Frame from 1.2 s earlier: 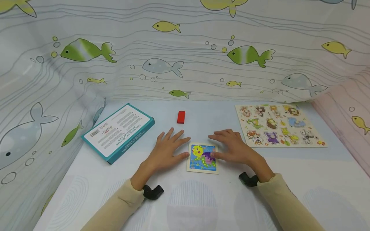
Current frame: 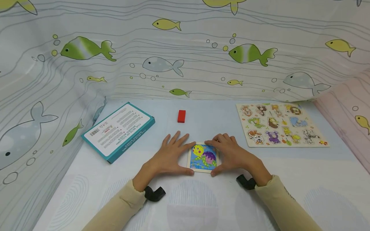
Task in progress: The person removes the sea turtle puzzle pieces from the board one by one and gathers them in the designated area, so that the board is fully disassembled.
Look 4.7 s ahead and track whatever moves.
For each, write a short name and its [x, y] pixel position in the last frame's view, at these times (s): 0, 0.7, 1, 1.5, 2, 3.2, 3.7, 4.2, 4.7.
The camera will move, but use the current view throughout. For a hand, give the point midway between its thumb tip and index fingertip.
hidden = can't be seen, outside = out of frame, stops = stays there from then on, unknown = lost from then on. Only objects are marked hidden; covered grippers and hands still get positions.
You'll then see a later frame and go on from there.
wooden sea turtle puzzle board: [204, 157] [200, 152] [198, 148] [196, 146] [195, 148] stops
yellow and blue corner puzzle piece: [196, 148] [193, 144] [192, 140] [192, 137] stops
yellow and blue edge puzzle piece: [204, 149] [201, 144] [199, 140] stops
blue and purple corner puzzle piece: [212, 150] [208, 145] [207, 141] [205, 142] [206, 145] stops
right hand: [204, 159] [201, 154] [199, 150] [201, 146] [201, 148] [194, 140] stops

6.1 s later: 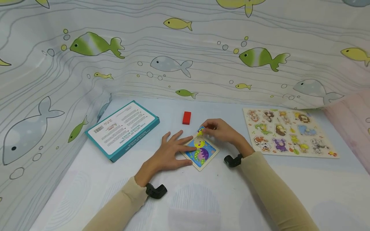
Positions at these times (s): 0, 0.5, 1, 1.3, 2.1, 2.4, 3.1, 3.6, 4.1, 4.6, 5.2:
yellow and blue corner puzzle piece: [201, 132] [206, 125] [207, 124] [207, 123] [207, 120] [206, 118] stops
right hand: [199, 132] [203, 124] [203, 121] [204, 123] [204, 119] [203, 117] [204, 116] [210, 132] [205, 145] [206, 144] [202, 144]

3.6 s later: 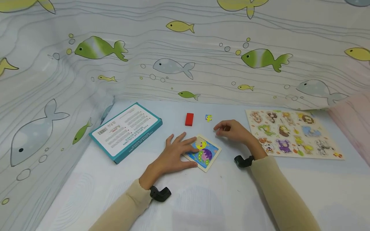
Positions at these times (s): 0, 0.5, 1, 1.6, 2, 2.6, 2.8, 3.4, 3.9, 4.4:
right hand: [212, 133] [208, 146] [209, 145] [205, 146] stops

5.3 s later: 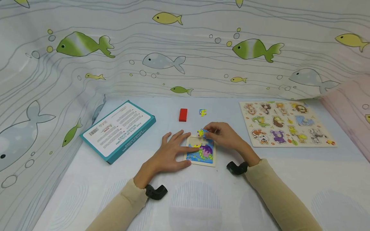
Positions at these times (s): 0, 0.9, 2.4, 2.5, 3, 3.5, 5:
yellow and blue edge puzzle piece: [202, 133] [215, 125] [213, 112] stops
right hand: [201, 134] [214, 125] [212, 110] [212, 110] [211, 112] [210, 112] [213, 111]

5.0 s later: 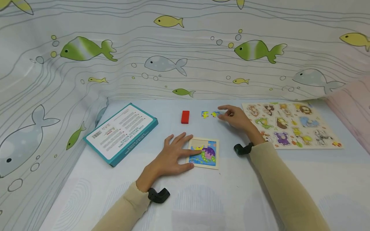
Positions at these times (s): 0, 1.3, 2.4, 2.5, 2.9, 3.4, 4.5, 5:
right hand: [215, 113] [207, 145] [207, 150] [208, 150] [208, 150] [208, 150] [207, 146] [208, 144]

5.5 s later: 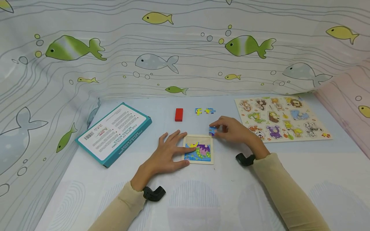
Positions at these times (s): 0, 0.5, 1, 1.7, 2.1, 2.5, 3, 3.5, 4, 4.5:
blue and purple corner puzzle piece: [213, 131] [219, 126] [222, 122] [224, 113] [223, 112] stops
right hand: [209, 131] [217, 126] [220, 123] [222, 113] [221, 111] [220, 112] [220, 110] [219, 111] [219, 109] [208, 122]

